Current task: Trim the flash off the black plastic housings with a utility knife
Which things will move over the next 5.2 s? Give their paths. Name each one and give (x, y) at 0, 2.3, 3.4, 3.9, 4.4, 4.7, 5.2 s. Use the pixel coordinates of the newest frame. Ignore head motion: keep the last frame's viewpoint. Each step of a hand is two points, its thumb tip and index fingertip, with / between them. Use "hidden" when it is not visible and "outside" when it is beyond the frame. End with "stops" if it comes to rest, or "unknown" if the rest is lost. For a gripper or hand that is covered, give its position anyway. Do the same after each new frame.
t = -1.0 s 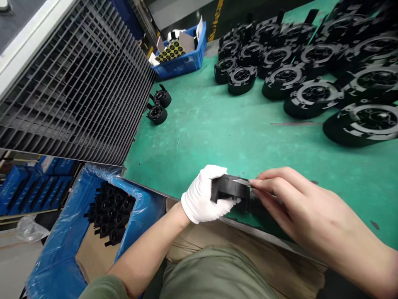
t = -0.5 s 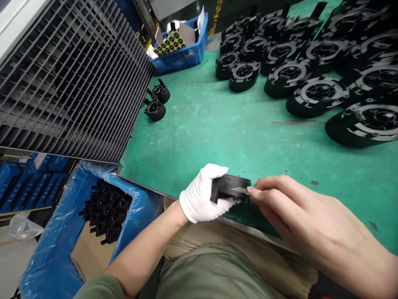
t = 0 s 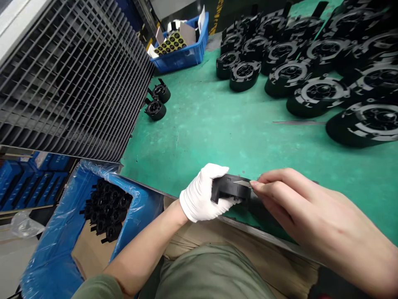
utility knife: (248, 184) outside stops
black plastic housing: hidden hidden hidden hidden outside outside (300, 207)
black plastic housing: hidden hidden hidden hidden outside outside (353, 173)

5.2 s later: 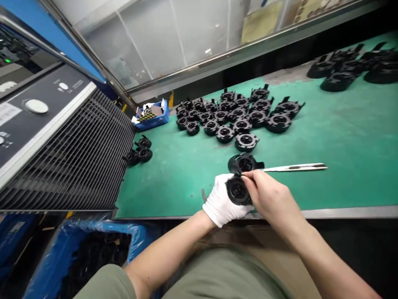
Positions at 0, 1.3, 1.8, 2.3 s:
black plastic housing: (239, 190) (203, 203) (202, 202) (200, 173)
black plastic housing: (244, 164) hidden (226, 179) (343, 109)
left hand: (251, 209)/(238, 188) (204, 216)/(199, 186) (202, 214)/(201, 186) (204, 179)/(195, 162)

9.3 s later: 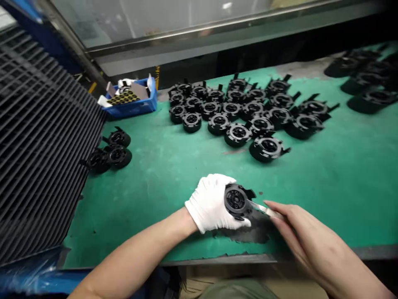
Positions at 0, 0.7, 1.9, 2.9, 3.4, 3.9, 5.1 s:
utility knife: (264, 209) hidden (248, 218) (256, 214) (252, 214) (246, 216) (247, 202)
black plastic housing: (237, 200) (234, 202) (232, 212) (232, 210) (234, 212) (234, 211) (232, 208)
left hand: (250, 228)/(233, 192) (247, 224)/(233, 191) (238, 264)/(243, 197) (242, 251)/(241, 196) (238, 243)/(242, 193) (238, 241)/(243, 196) (225, 219)/(241, 191)

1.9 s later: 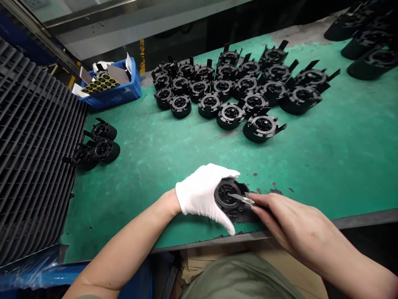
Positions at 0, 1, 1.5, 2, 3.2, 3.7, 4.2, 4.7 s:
utility knife: (245, 199) (253, 195) (248, 195) (243, 197) (243, 184) (240, 189) (241, 190) (265, 180)
left hand: (235, 243)/(240, 179) (239, 230)/(238, 179) (235, 223)/(239, 176) (236, 222)/(239, 178) (222, 202)/(237, 174) (241, 228)/(241, 175) (236, 222)/(237, 179) (228, 206)/(230, 166)
right hand: (258, 208)/(247, 201) (264, 204)/(261, 203) (262, 206)/(261, 211) (270, 211)/(245, 203) (256, 192)/(246, 187) (252, 192)/(241, 190) (254, 193)/(243, 192) (270, 186)/(259, 180)

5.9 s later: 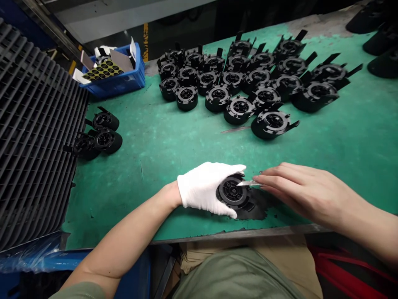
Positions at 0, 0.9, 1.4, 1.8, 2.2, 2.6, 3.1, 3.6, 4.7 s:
utility knife: (250, 183) (249, 193) (248, 194) (248, 190) (248, 194) (249, 196) (247, 195) (247, 194) (266, 182)
right hand: (267, 185)/(251, 184) (278, 193)/(250, 194) (281, 195)/(248, 189) (274, 186)/(250, 193) (285, 194)/(249, 194) (284, 203)/(247, 192) (277, 197)/(243, 192) (276, 190)/(249, 194) (289, 189)/(262, 183)

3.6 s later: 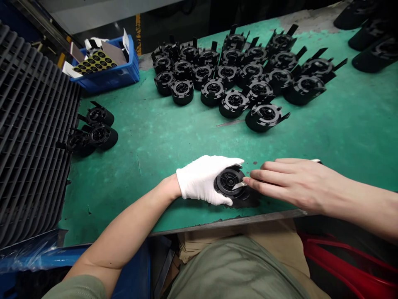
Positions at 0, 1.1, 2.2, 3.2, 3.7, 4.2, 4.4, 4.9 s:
utility knife: (243, 184) (259, 171) (259, 185) (257, 186) (256, 189) (268, 179) (262, 192) (261, 171)
black plastic housing: (230, 182) (229, 183) (241, 190) (240, 191) (240, 191) (240, 189) (235, 183) (235, 186)
left hand: (234, 209)/(244, 163) (236, 212)/(243, 166) (239, 217)/(228, 180) (240, 218)/(228, 180) (237, 215)/(226, 180) (254, 225)/(236, 180) (237, 206)/(240, 171) (237, 195)/(240, 153)
right hand: (269, 178)/(244, 184) (281, 177)/(256, 172) (279, 201)/(264, 188) (295, 210)/(260, 184) (299, 208)/(258, 187) (270, 186)/(259, 174) (269, 201)/(258, 189) (269, 175)/(258, 168)

